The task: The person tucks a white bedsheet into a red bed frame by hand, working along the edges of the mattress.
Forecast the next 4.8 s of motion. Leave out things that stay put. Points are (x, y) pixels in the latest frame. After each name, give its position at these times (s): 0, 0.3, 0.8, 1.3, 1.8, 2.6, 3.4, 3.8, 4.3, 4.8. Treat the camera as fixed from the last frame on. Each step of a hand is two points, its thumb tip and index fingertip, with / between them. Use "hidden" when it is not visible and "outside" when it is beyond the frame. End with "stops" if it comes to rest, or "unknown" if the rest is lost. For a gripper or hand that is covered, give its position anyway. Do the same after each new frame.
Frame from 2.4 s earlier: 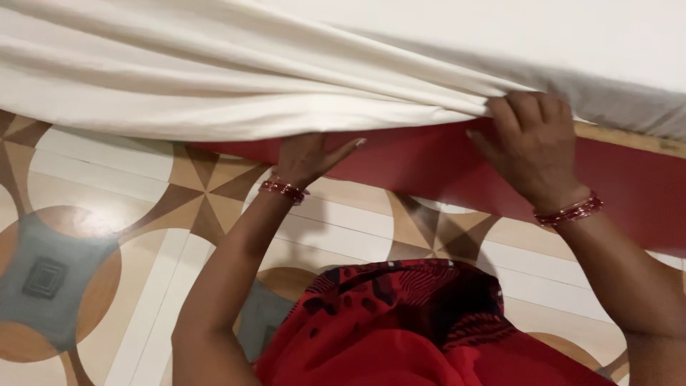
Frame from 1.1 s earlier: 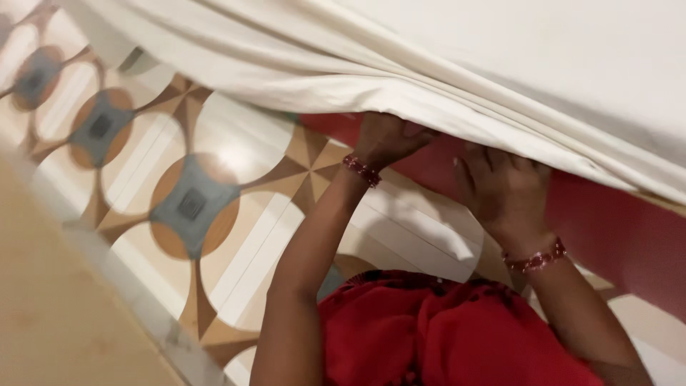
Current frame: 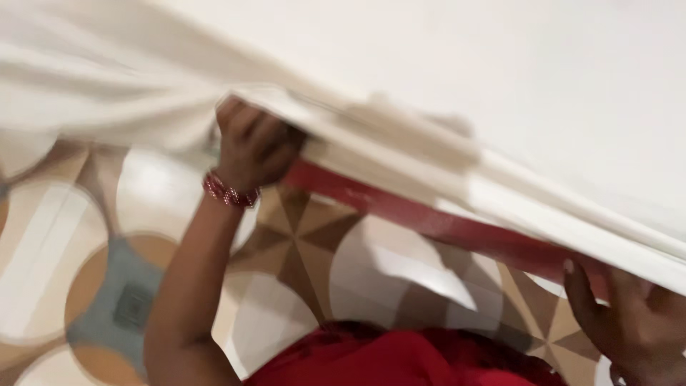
white bedsheet: (343, 91) (346, 75) (344, 45) (409, 44) (420, 39) (403, 53) (427, 34) (418, 33) (418, 29) (420, 21)
left hand: (307, 125)/(302, 127) (338, 147)/(347, 139) (349, 130)/(356, 121) (382, 114)/(410, 99) (394, 116)/(410, 102) (482, 147)/(480, 117) (530, 166)/(526, 123) (529, 159)/(524, 120) (516, 160)/(527, 120) (526, 157)/(540, 122)
right hand: (570, 257)/(587, 229) (585, 224)/(625, 196) (567, 200)/(593, 168) (607, 192)/(602, 170) (591, 184)/(596, 159) (574, 178)/(613, 152) (572, 188)/(595, 143) (550, 185)/(575, 138) (536, 174)/(557, 139) (524, 176)/(551, 129)

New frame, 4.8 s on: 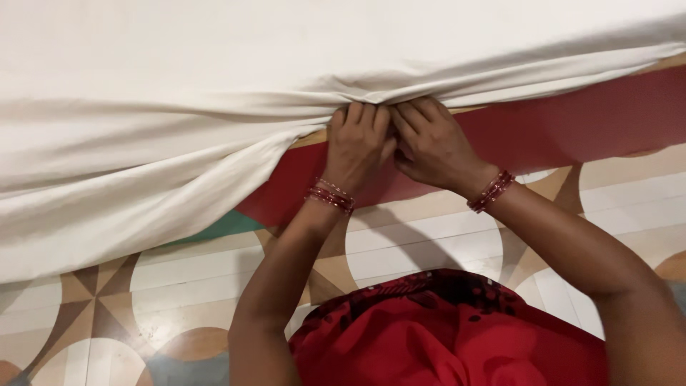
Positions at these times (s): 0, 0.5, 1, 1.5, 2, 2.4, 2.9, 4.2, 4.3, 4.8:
white bedsheet: (263, 75) (264, 70) (279, 72) (282, 67) (271, 68) (283, 71) (266, 68) (264, 77) (260, 79) (270, 90)
left hand: (393, 138)/(384, 110) (395, 146)/(396, 113) (455, 129)/(454, 96) (462, 109)/(452, 89) (459, 125)/(479, 90) (488, 111)/(489, 84) (484, 109)/(490, 83) (503, 103)/(511, 72) (503, 103)/(516, 71) (518, 99)/(515, 77)
right hand: (396, 152)/(390, 110) (506, 133)/(500, 102) (486, 128)/(501, 82) (481, 137)/(491, 89) (560, 82)/(562, 54) (551, 72)/(546, 57) (570, 86)/(562, 50) (587, 73)/(558, 69) (601, 66)/(576, 64) (580, 65)/(567, 61)

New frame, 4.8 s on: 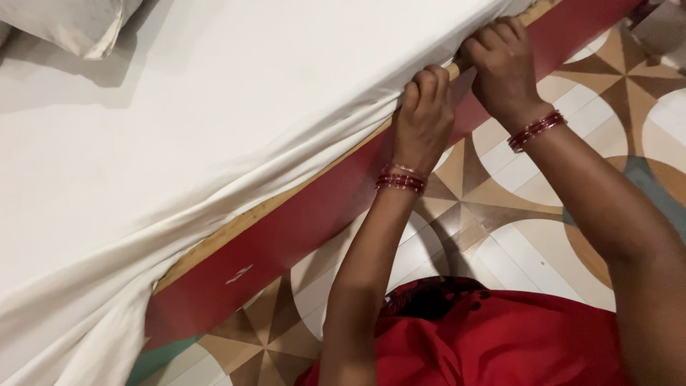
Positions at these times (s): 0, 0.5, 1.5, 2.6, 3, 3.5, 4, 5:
white bedsheet: (188, 150) (186, 127) (174, 143) (163, 153) (152, 161) (153, 175) (159, 158) (167, 143)
left hand: (436, 96)/(427, 76) (421, 123)/(440, 80) (326, 166)/(334, 132) (350, 159)/(348, 120) (332, 158)/(341, 123) (345, 160)/(354, 133) (373, 152)/(350, 135) (390, 128)/(380, 100)
right hand: (480, 52)/(468, 51) (483, 51)/(468, 53) (418, 117)/(393, 99) (401, 126)/(388, 111) (404, 137)/(400, 109) (418, 137)/(392, 109) (390, 150)/(381, 121) (434, 114)/(416, 93)

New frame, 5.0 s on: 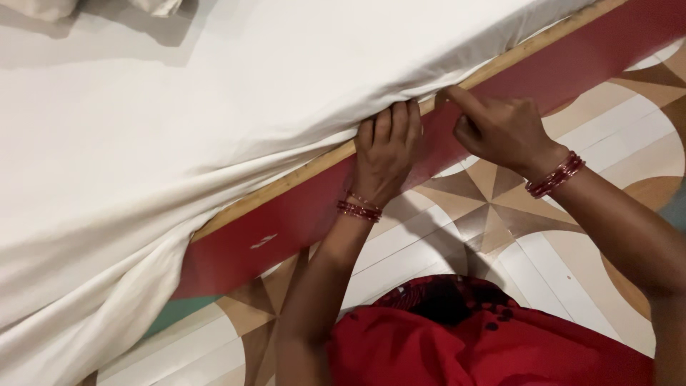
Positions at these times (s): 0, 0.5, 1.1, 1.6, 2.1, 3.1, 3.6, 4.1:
white bedsheet: (204, 129) (224, 125) (217, 109) (215, 106) (210, 113) (182, 143) (180, 147) (207, 137)
left hand: (419, 127)/(411, 98) (433, 117)/(414, 98) (417, 116)/(423, 83) (435, 118)/(417, 87) (436, 120)/(417, 83) (432, 127)/(430, 96) (425, 159)/(436, 109) (320, 192)/(306, 159)
right hand: (464, 115)/(448, 93) (458, 118)/(439, 85) (493, 97)/(475, 58) (458, 86)/(461, 62) (521, 72)/(506, 33) (463, 116)/(455, 90) (470, 113)/(467, 76) (457, 128)/(441, 108)

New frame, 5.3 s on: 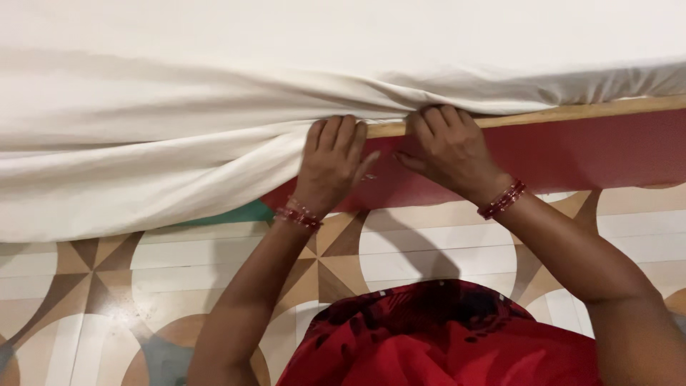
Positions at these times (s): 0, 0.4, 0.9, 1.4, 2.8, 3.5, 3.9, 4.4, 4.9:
white bedsheet: (279, 75) (266, 86) (264, 92) (278, 106) (206, 166) (205, 167) (235, 141) (294, 88) (286, 91)
left hand: (376, 154)/(360, 123) (431, 153)/(389, 136) (432, 146)/(408, 120) (326, 179)/(366, 147) (321, 216)/(326, 198) (164, 197)/(154, 191) (159, 192)/(146, 182) (371, 186)/(374, 153) (377, 174)/(379, 161)
right hand: (401, 158)/(415, 119) (414, 154)/(438, 131) (439, 154)/(451, 121) (409, 184)/(432, 146) (440, 193)/(451, 168) (485, 183)/(491, 168) (475, 173)/(467, 144) (432, 152)/(422, 140) (432, 160)/(424, 144)

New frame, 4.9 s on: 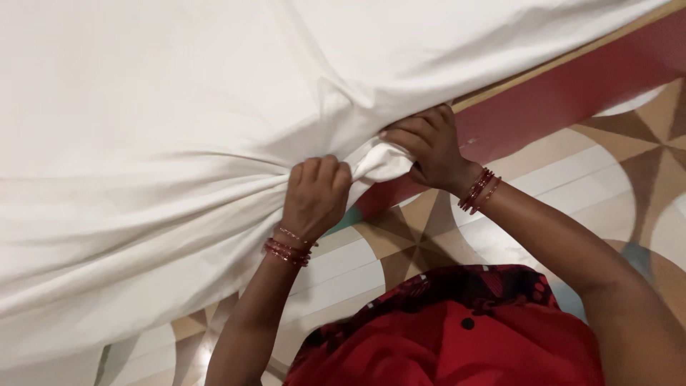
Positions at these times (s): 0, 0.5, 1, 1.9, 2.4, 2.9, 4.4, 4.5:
white bedsheet: (230, 123) (220, 131) (194, 134) (207, 108) (221, 100) (216, 101) (205, 109) (213, 106)
left hand: (346, 178)/(344, 165) (354, 166)/(360, 143) (361, 176)/(362, 142) (360, 169)/(363, 131) (397, 142)/(369, 133) (394, 139)/(369, 123) (380, 149)/(389, 109) (381, 147)/(389, 109)
right hand: (400, 149)/(385, 136) (385, 137)/(380, 114) (395, 157)/(401, 118) (431, 125)/(454, 85) (413, 142)/(435, 99) (514, 62)/(535, 48) (546, 50)/(545, 49) (542, 46)/(548, 44)

